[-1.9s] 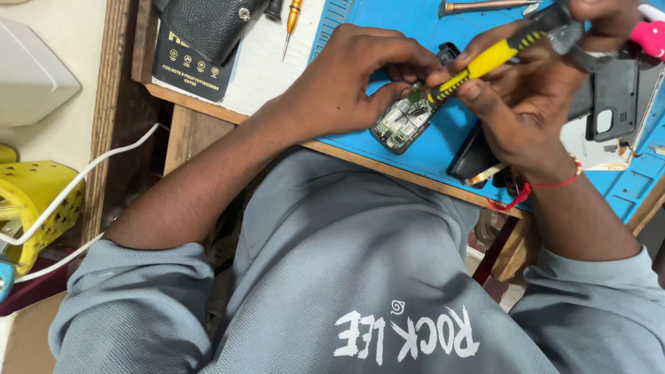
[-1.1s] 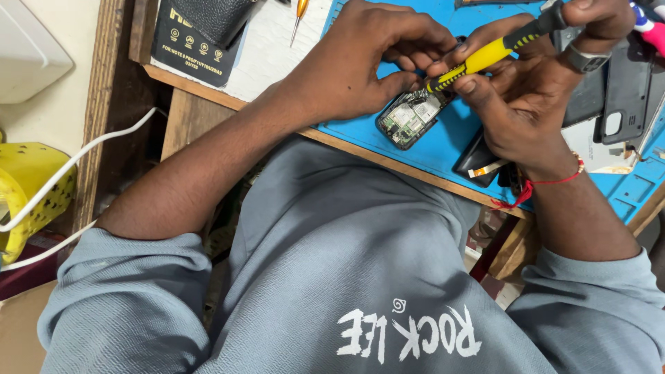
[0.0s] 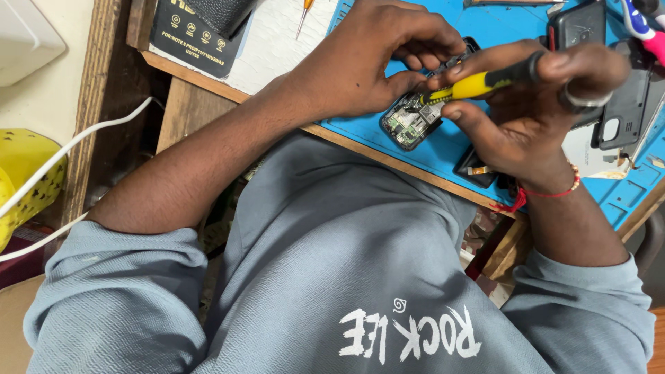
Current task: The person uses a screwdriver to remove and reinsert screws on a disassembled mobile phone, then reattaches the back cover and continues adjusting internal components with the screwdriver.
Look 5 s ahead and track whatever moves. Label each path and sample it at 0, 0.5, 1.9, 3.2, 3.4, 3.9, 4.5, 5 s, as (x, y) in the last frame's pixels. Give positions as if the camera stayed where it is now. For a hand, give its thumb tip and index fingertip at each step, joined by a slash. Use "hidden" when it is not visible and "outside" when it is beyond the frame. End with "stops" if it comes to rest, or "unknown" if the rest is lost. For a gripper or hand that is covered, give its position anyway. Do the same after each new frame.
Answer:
yellow and black screwdriver: (480, 83) (509, 138) (618, 111) hidden hidden hidden hidden hidden
opened phone body with circuit board: (424, 101) (470, 114) (548, 96) outside outside outside outside outside
left hand: (432, 78)/(455, 51) (463, 98)/(497, 65) (540, 87)/(583, 58) outside outside outside outside outside
right hand: (449, 103)/(507, 59) (485, 149)/(567, 139) (570, 140)/outside unknown

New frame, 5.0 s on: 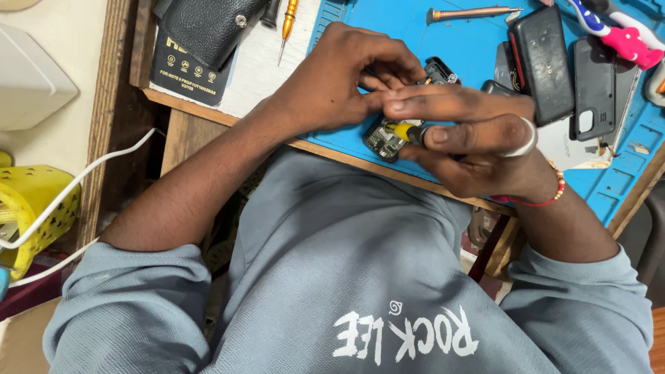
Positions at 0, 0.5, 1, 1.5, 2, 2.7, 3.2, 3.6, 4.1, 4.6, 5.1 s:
yellow and black screwdriver: (409, 132) (406, 131) (389, 157) (379, 161) (356, 170) (483, 91) (474, 81) (491, 83) (499, 86) (498, 93) (500, 98)
opened phone body with circuit board: (397, 125) (396, 127) (395, 118) (381, 126) (366, 133) (373, 143) (377, 127) (382, 128) (384, 131) (388, 136) (395, 140)
left hand: (400, 101)/(412, 75) (404, 100)/(416, 74) (388, 107)/(401, 87) (373, 111)/(387, 95) (360, 118)/(371, 102) (367, 148)/(379, 119) (353, 155)/(393, 118) (362, 159)/(394, 118) (365, 160)/(390, 120) (370, 168)/(385, 130) (390, 183)/(392, 135)
right hand: (404, 146)/(435, 129) (401, 145)/(427, 132) (386, 162)/(400, 156) (367, 169)/(379, 159) (339, 175)/(354, 170) (505, 87)/(503, 84) (492, 90)/(481, 85) (515, 82)/(510, 76) (523, 87)/(517, 81) (533, 98)/(527, 92) (545, 109)/(540, 101)

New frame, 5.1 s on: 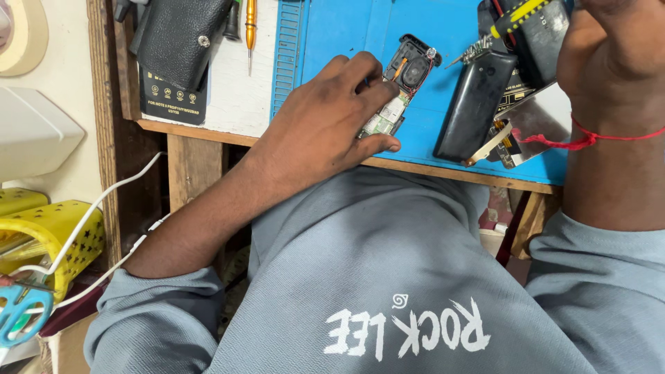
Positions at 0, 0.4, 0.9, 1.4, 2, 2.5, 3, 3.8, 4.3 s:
yellow and black screwdriver: (522, 12) (527, 16) (525, 27) (510, 43) (470, 30) (439, 21) (436, 29) (426, 10) (419, 5)
opened phone body with circuit board: (396, 96) (402, 97) (401, 106) (402, 115) (361, 92) (350, 69) (347, 66) (341, 70) (333, 65)
left hand: (397, 148)/(392, 90) (399, 149)/(400, 80) (411, 151)/(410, 72) (409, 142)/(412, 69) (360, 110)/(387, 59) (369, 87)/(362, 47) (363, 84)/(360, 46) (370, 89)/(357, 55) (362, 101)/(343, 37)
right hand: (588, 11)/(579, 1) (595, 16)/(586, 6) (575, 31)/(567, 18) (574, 49)/(565, 37) (459, 75)/(447, 65) (413, 77)/(416, 52) (440, 74)/(413, 61) (399, 86)/(404, 37) (398, 91)/(395, 35)

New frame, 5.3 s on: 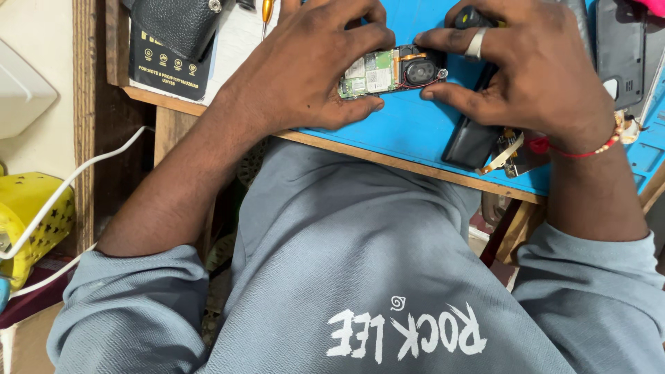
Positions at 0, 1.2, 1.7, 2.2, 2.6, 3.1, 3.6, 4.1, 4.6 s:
yellow and black screwdriver: (467, 18) hidden hidden outside (531, 67) outside outside outside outside
opened phone body with circuit board: (393, 71) (414, 61) (414, 61) (414, 61) (414, 61) (414, 61) (414, 55) (420, 60) (418, 58)
grey phone back housing: hidden hidden outside (279, 44) (385, 167) hidden hidden hidden (515, 61)
right hand: (427, 101)/(430, 43) (573, 2)/outside outside outside (445, 159)/(447, 92) (582, 42)/outside (593, 48)/outside (589, 62)/outside (563, 101)/(560, 0)

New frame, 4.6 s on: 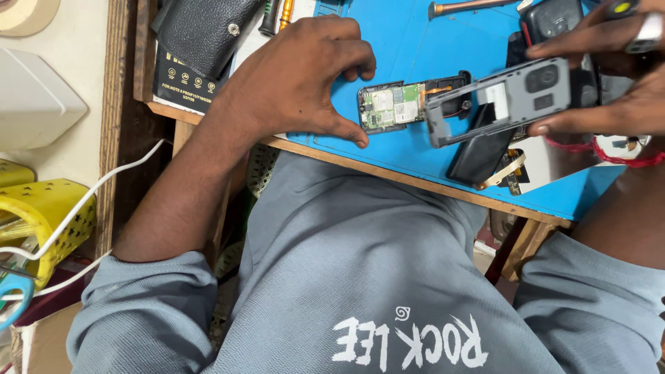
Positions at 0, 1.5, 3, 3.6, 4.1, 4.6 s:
yellow and black screwdriver: (620, 9) (510, 35) (526, 30) (537, 18) (517, 26) (508, 28)
opened phone body with circuit board: (412, 103) (411, 97) (412, 91) (416, 87) stops
grey phone back housing: (499, 101) (423, 93) (431, 86) (436, 81) (428, 81) (427, 79)
left hand: (362, 149)/(358, 78) (367, 126)/(360, 74) (380, 114)/(374, 64) (381, 116)/(371, 59) (383, 117)/(372, 62) (389, 120)/(375, 61)
right hand: (542, 136)/(534, 53) (455, 127)/(467, 59) (463, 125)/(480, 53) (473, 120)/(489, 43) (465, 114)/(471, 44) (466, 109)/(464, 48)

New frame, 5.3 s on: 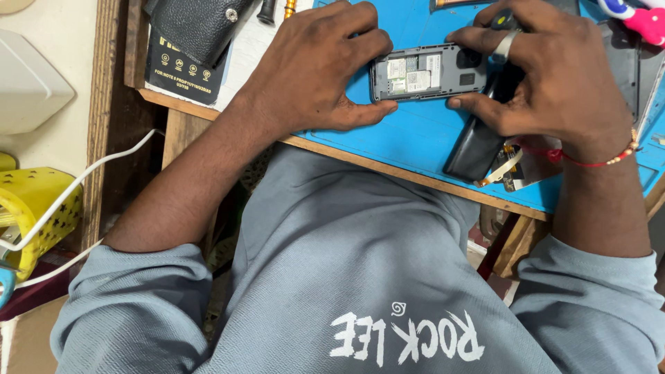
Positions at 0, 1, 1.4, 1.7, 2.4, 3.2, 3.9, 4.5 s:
yellow and black screwdriver: (502, 22) (523, 9) (519, 14) (518, 27) (526, 32) outside outside (557, 53)
opened phone body with circuit board: (418, 77) (426, 77) (429, 68) (429, 78) (433, 81) (445, 58) (480, 16) (474, 98)
grey phone back housing: (428, 73) (433, 74) (431, 79) (431, 88) (435, 88) (457, 53) (484, 32) (474, 110)
left hand: (391, 108)/(375, 55) (424, 112)/(407, 56) (424, 103)/(409, 74) (425, 110)/(408, 82) (425, 111)/(402, 93) (412, 87)/(405, 54) (412, 71)/(411, 34) (456, 137)/(456, 91)
right hand: (456, 107)/(463, 38) (458, 102)/(474, 38) (460, 102)/(472, 47) (464, 104)/(470, 57) (464, 109)/(473, 64) (507, 75)/(541, 62) (535, 62)/(552, 23) (462, 126)/(477, 70)

